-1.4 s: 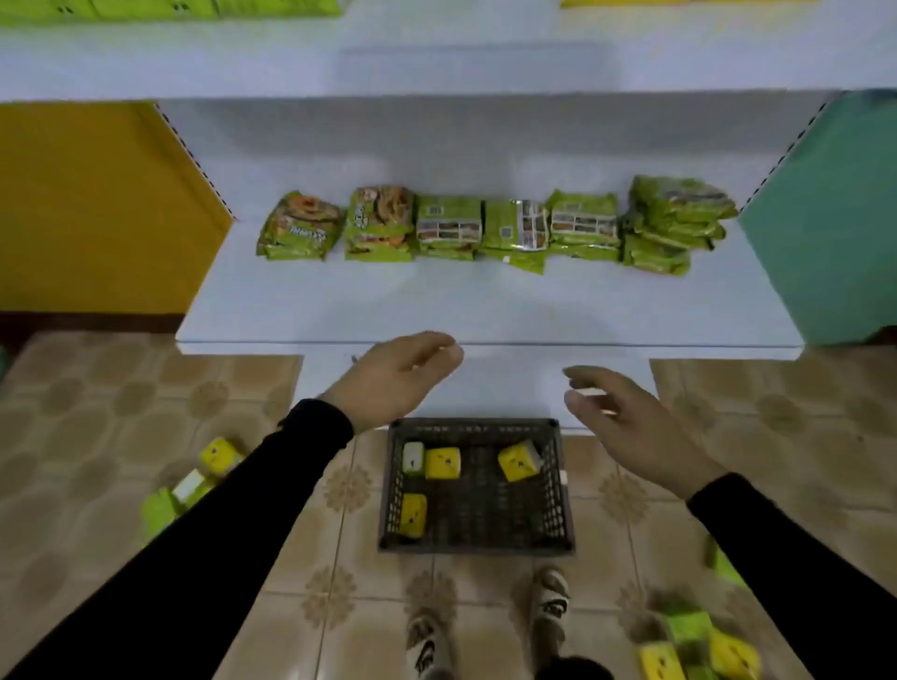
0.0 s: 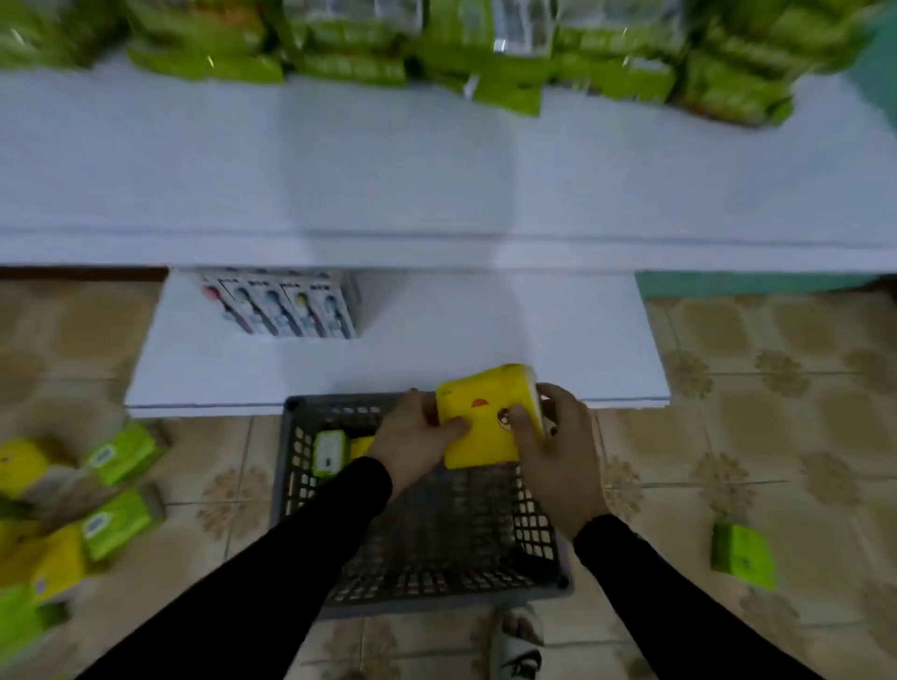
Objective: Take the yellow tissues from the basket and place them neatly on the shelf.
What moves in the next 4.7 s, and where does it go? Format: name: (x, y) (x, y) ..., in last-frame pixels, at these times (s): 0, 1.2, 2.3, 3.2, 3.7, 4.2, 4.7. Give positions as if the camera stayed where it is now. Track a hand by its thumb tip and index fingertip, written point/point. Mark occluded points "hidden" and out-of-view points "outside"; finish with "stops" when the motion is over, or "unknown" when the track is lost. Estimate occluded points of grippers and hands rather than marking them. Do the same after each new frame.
yellow tissue pack: (308, 540) (308, 540) (308, 540) (308, 540) (308, 540) (327, 524) (355, 469)

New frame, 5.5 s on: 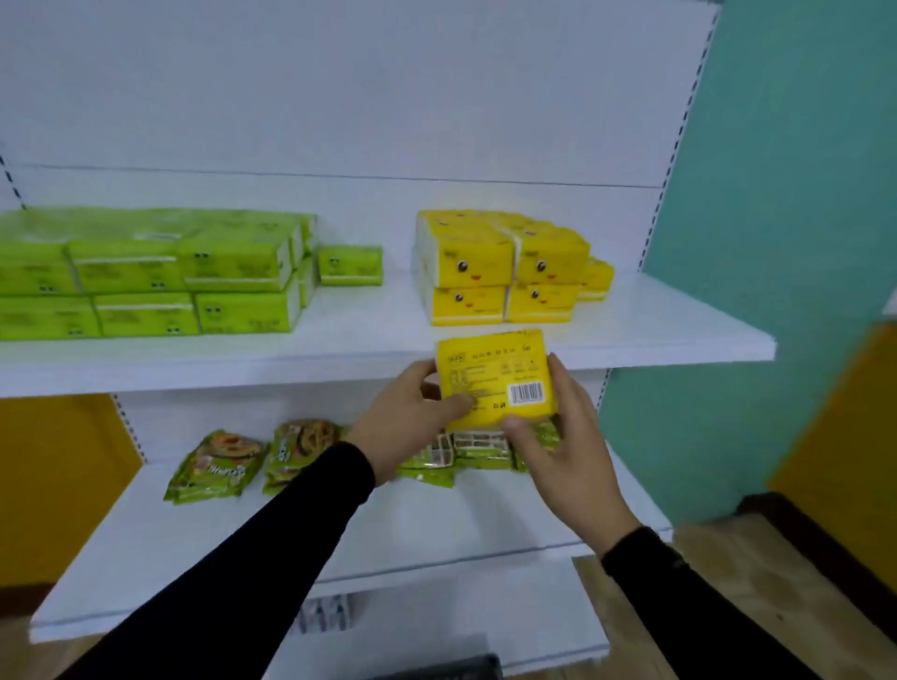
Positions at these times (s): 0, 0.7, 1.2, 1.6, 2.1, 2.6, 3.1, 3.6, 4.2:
yellow tissue pack: (493, 377) (645, 304) (633, 303) (634, 303) (618, 295) (606, 285) (613, 294) stops
left hand: (477, 398)/(465, 371) (642, 305)/(604, 280) (564, 243)/(540, 230) (558, 246)/(536, 232) (560, 249)/(538, 230) (559, 248)/(538, 228) (539, 231)/(515, 210) (381, 416)/(369, 385) outside
right hand: (508, 412)/(547, 352) (643, 319)/(647, 290) (650, 314)/(650, 289) (650, 320)/(657, 294) (620, 309)/(633, 277) (602, 297)/(617, 269) (615, 248)/(617, 213) (445, 450)/(452, 405) outside

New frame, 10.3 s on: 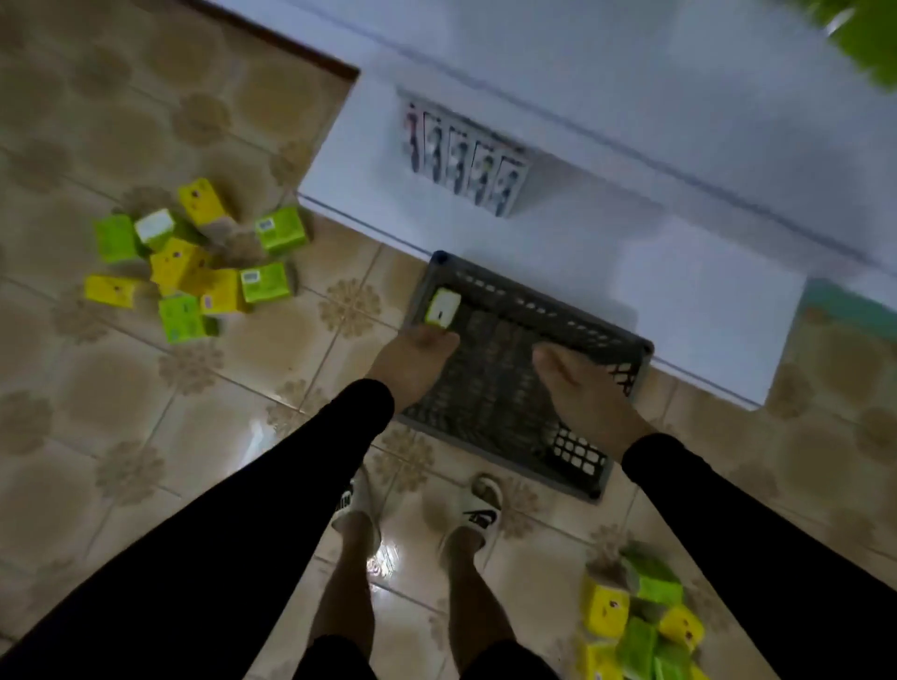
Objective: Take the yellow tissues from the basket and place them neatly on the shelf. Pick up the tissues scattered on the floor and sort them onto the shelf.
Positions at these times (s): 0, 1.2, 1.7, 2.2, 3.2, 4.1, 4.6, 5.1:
green tissue pack: (443, 307) (452, 339) (428, 180) hidden hidden hidden hidden hidden
left hand: (459, 331)/(456, 342) (444, 340)/(447, 339) (400, 127)/(408, 122) unknown
right hand: (535, 353)/(521, 367) (464, 324)/(476, 334) (484, 171)/(509, 161) unknown

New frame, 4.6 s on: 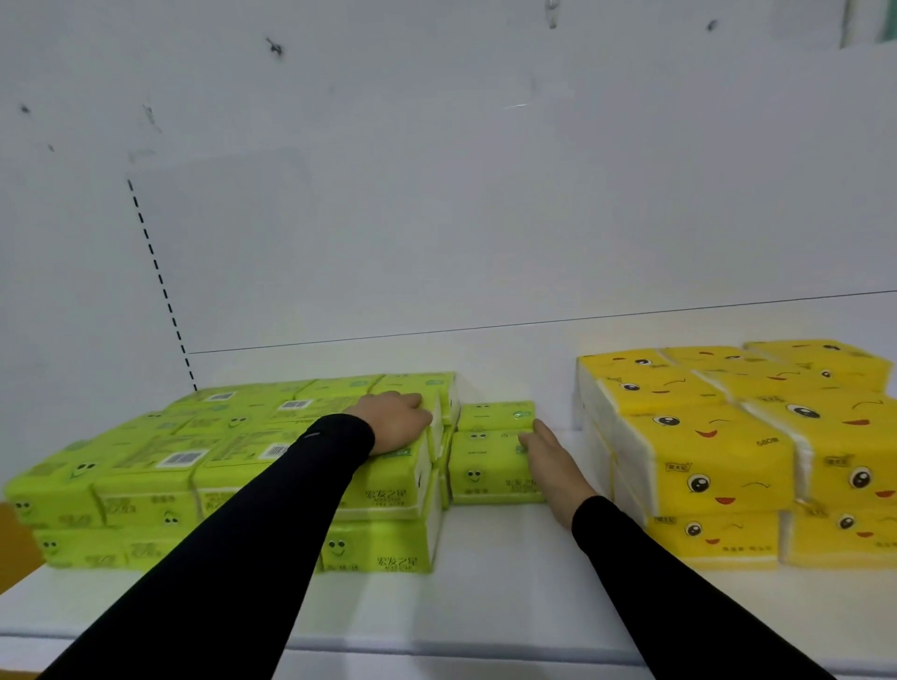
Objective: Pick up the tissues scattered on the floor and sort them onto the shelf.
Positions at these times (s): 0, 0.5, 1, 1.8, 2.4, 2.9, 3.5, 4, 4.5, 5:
left hand: (425, 409)/(418, 397) (425, 394)/(416, 391) (158, 468)/(178, 431) unknown
right hand: (524, 434)/(532, 417) (520, 423)/(538, 406) (367, 402)/(372, 364) unknown

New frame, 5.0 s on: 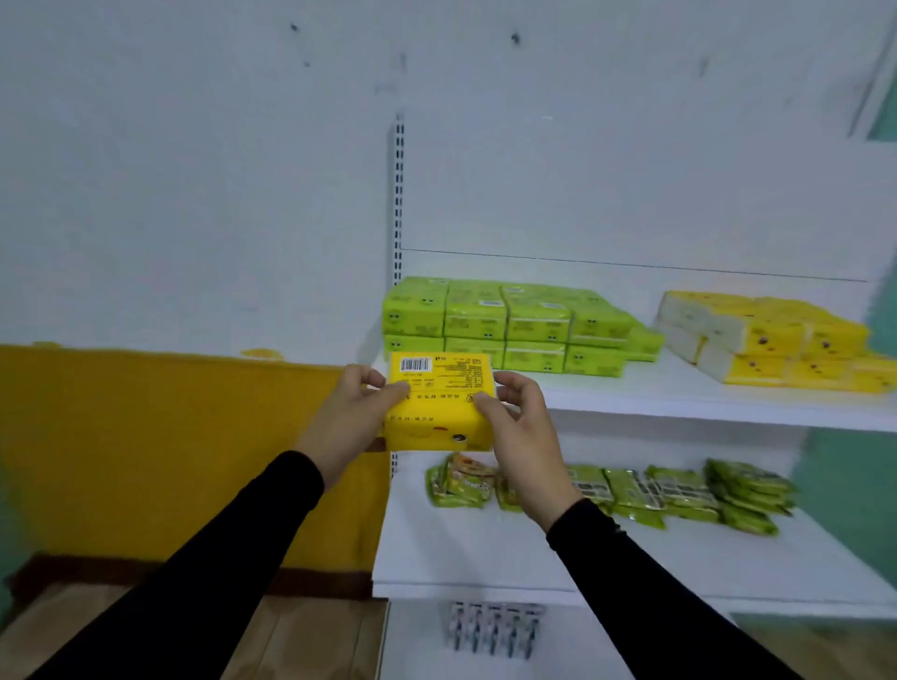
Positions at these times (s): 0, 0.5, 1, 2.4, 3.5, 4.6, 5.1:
yellow tissue pack: (439, 400) (772, 417) outside (880, 321) outside hidden hidden
left hand: (404, 378)/(388, 385) (735, 396)/(707, 392) outside (855, 319)/(821, 302) (856, 302)/(815, 295) outside outside
right hand: (482, 389)/(493, 370) (823, 415)/(834, 397) outside (888, 320)/(876, 318) outside/(887, 270) (403, 658)/(380, 645) outside

